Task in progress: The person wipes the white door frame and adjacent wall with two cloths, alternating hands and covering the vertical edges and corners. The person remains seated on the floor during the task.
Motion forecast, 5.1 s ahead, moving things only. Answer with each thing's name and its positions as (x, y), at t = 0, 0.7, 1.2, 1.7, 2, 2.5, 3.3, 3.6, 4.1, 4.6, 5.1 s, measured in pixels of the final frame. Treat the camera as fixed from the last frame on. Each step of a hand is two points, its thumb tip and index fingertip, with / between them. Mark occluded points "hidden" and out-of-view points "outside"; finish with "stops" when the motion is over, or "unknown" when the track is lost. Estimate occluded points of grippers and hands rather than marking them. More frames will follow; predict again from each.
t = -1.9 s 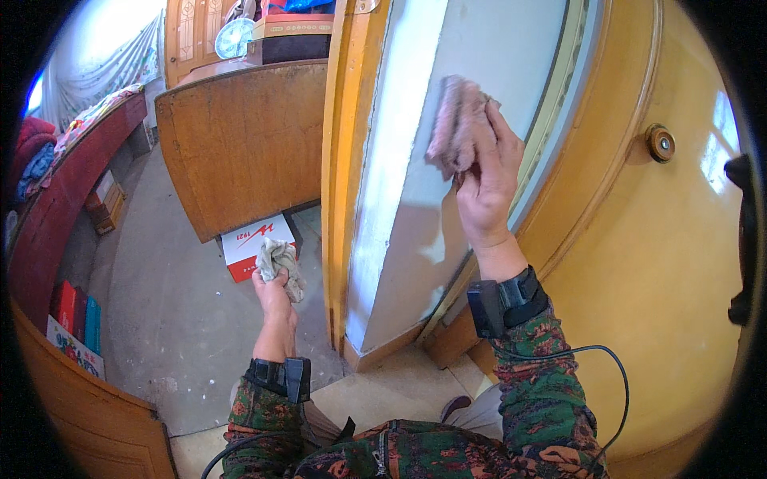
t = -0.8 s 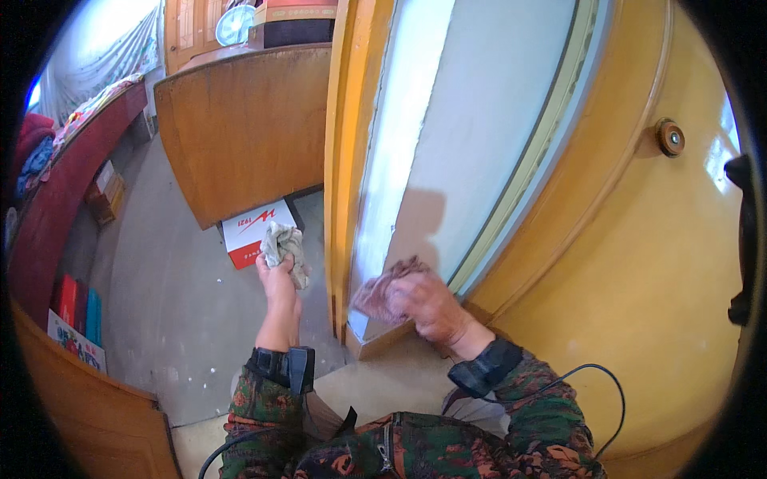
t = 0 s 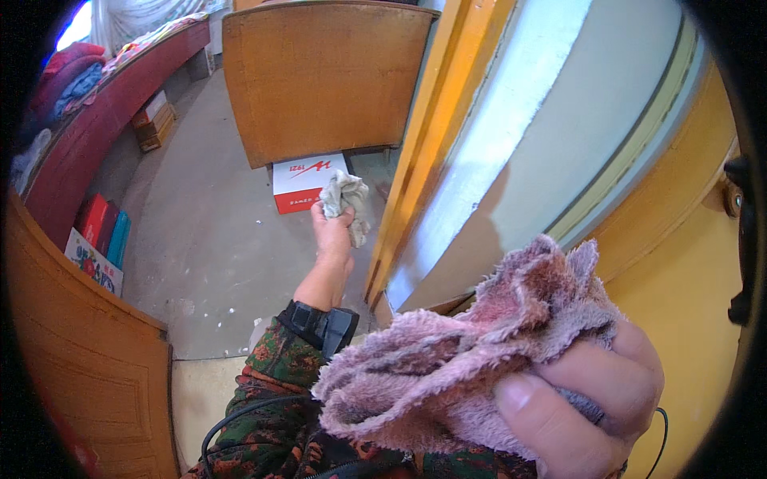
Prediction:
pink cloth: (473, 353) (579, 94) (499, 162) (499, 115) outside (452, 177) (423, 158) (401, 227) (390, 283) (405, 317) (507, 326)
off-white cloth: (346, 201) (346, 202) (345, 201) (345, 199) (344, 199) (326, 198) (315, 198) (310, 197) (306, 200) (303, 207) (342, 310)
left hand: (349, 205)/(333, 194) (352, 210)/(336, 194) (348, 207)/(332, 193) (350, 206)/(333, 192) (346, 204)/(330, 192) (329, 203)/(313, 193) (318, 203)/(303, 192) (313, 203)/(299, 192) (311, 205)/(296, 196) (310, 217)/(294, 207) (342, 309)/(337, 310)
right hand: (480, 441)/(487, 468) (575, 144)/(592, 90) (513, 191)/(503, 160) (525, 138)/(511, 98) (547, 10)/outside (442, 202)/(443, 191) (404, 188)/(405, 169) (383, 256)/(385, 236) (375, 300)/(378, 287) (392, 340)/(396, 336) (516, 330)/(510, 326)

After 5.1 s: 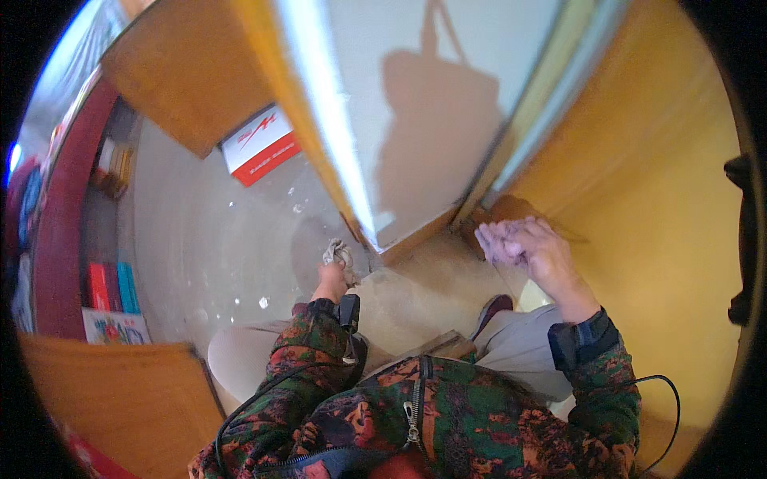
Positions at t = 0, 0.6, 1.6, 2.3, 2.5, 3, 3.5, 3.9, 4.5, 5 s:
pink cloth: (501, 242) (510, 269) (523, 271) (522, 269) (521, 271) (520, 269) (518, 272) (520, 275) stops
off-white cloth: (340, 257) (355, 274) (362, 269) (333, 260) (358, 269) (351, 258) (369, 259) (398, 246) (395, 259) (426, 228)
left hand: (338, 257)/(336, 259) (358, 262)/(358, 258) (358, 275)/(352, 263) (330, 258)/(333, 260) (354, 267)/(359, 264) (349, 260)/(354, 258) (375, 268)/(379, 257) (401, 254)/(395, 239) (405, 267)/(404, 256) (424, 234)/(420, 221)
right hand: (513, 245)/(506, 241) (518, 276)/(514, 263) (535, 278)/(527, 267) (536, 273)/(525, 262) (533, 276)/(524, 265) (532, 273)/(523, 261) (532, 278)/(523, 263) (532, 283)/(525, 268) stops

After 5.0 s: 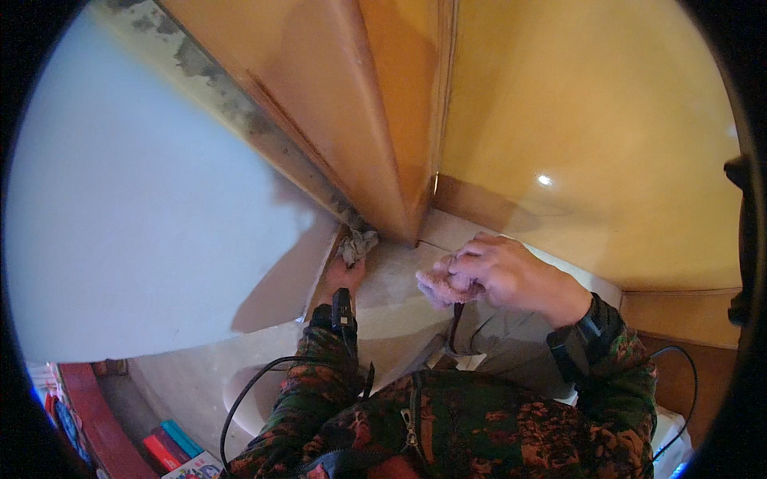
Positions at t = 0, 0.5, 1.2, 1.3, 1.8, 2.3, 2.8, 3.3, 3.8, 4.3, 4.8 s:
off-white cloth: (356, 247) (329, 251) (154, 117) (220, 139) (310, 263) (239, 260) (70, 280) hidden (230, 304) (180, 321) hidden
left hand: (357, 255)/(348, 243) (330, 262)/(326, 246) (143, 173)/(126, 116) (209, 179)/(203, 129) (313, 289)/(316, 276) (223, 296)/(219, 262) (96, 322)/(63, 295) unknown
right hand: (464, 285)/(451, 271) (449, 274)/(447, 267) (450, 272)/(468, 271) (448, 269)/(464, 267) (451, 274)/(464, 270) (450, 280)/(455, 279) (453, 269)/(454, 266) (453, 277)/(454, 276) (454, 277)/(450, 278) (450, 285)/(450, 285) (461, 290)/(459, 289)

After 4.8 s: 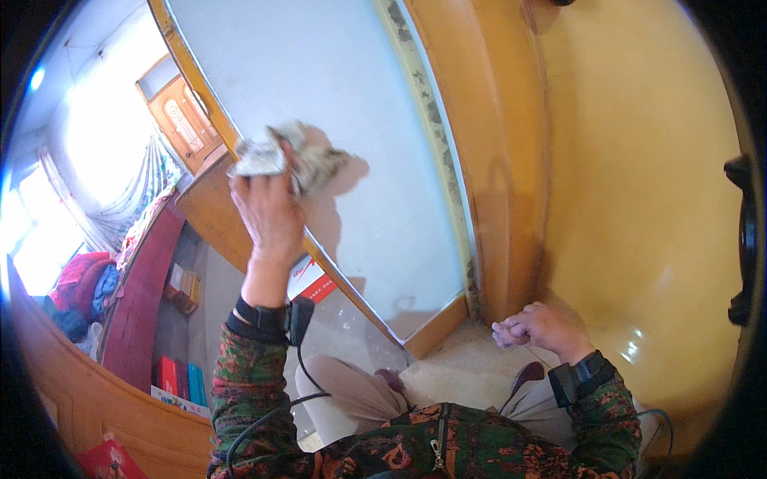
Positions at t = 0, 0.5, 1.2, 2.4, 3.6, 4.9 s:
pink cloth: (511, 332) (509, 333) (510, 332) (513, 336) (502, 290) (479, 195)
off-white cloth: (289, 159) (320, 165) (354, 155) (439, 266) (374, 249) (365, 267)
left hand: (285, 193)/(291, 151) (306, 196)/(312, 160) (344, 183)/(354, 152) (439, 280)/(446, 266) (375, 267)/(368, 242) (369, 267)/(363, 259)
right hand: (517, 336)/(517, 337) (512, 336)/(513, 339) (511, 334)/(512, 337) (518, 342)/(515, 342) (516, 298)/(503, 287) (480, 223)/(471, 206)

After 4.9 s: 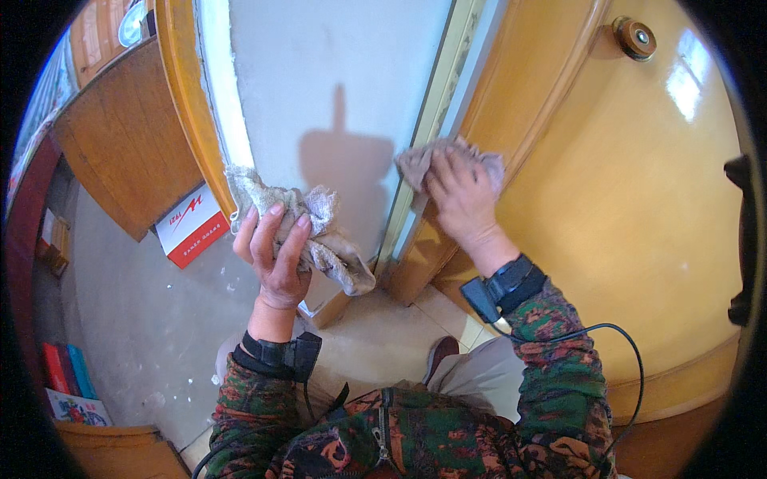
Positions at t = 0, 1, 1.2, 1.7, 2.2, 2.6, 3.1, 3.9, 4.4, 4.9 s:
pink cloth: (443, 164) (419, 251) (460, 134) (432, 207) (464, 160) outside (458, 131) (445, 201) (437, 5) (392, 100)
off-white cloth: (304, 231) (298, 230) (300, 227) (305, 225) (307, 222) (306, 222) (307, 220) (307, 227) (284, 222) (284, 220)
left hand: (305, 231)/(308, 222) (302, 239)/(312, 230) (300, 239)/(313, 228) (302, 238)/(316, 223) (303, 239)/(320, 224) (303, 238)/(318, 223) (299, 238)/(317, 222) (306, 233)/(315, 221) (296, 228)/(280, 219) (297, 224)/(276, 215)
right hand: (436, 194)/(430, 173) (417, 272)/(414, 261) (465, 167)/(460, 143) (435, 238)/(432, 223) (460, 195)/(454, 183) outside (470, 156)/(462, 140) (458, 221)/(448, 206) (423, 31)/outside (387, 123)/(399, 90)

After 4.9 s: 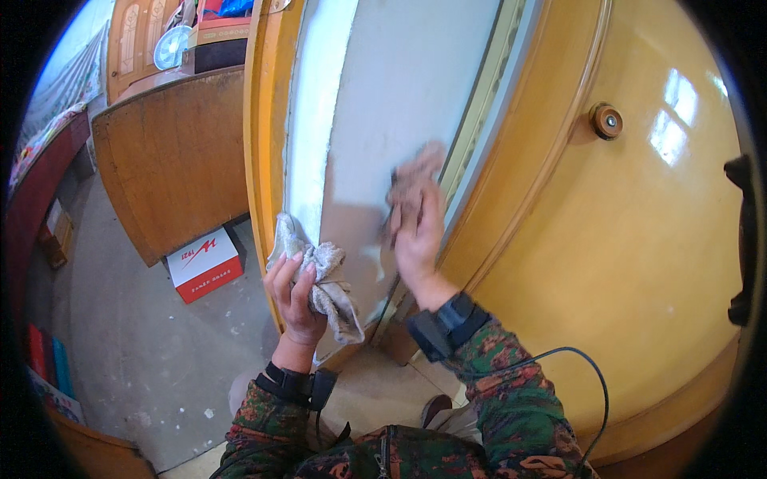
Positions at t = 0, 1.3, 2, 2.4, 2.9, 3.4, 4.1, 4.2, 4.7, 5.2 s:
pink cloth: (411, 186) (318, 71) (325, 320) (308, 241) (365, 268) (367, 307) (360, 384) (364, 371) (404, 287) (494, 188)
off-white cloth: (318, 273) (254, 261) (248, 261) (250, 259) (257, 264) (260, 267) (262, 265) (263, 266) (264, 267) (294, 283)
left hand: (326, 279)/(314, 268) (257, 253)/(234, 245) (255, 254)/(229, 248) (259, 255)/(232, 247) (269, 255)/(239, 246) (273, 260)/(243, 247) (276, 257)/(244, 243) (277, 257)/(243, 242) (278, 259)/(245, 247) (301, 277)/(283, 269)
right hand: (406, 204)/(417, 178) (345, 105)/(334, 86) (317, 348)/(316, 333) (332, 275)/(319, 254) (364, 277)/(365, 261) (407, 356)/(411, 342) (391, 428)/(399, 456) (395, 429)/(405, 462) (435, 326)/(417, 329) (489, 214)/(485, 188)

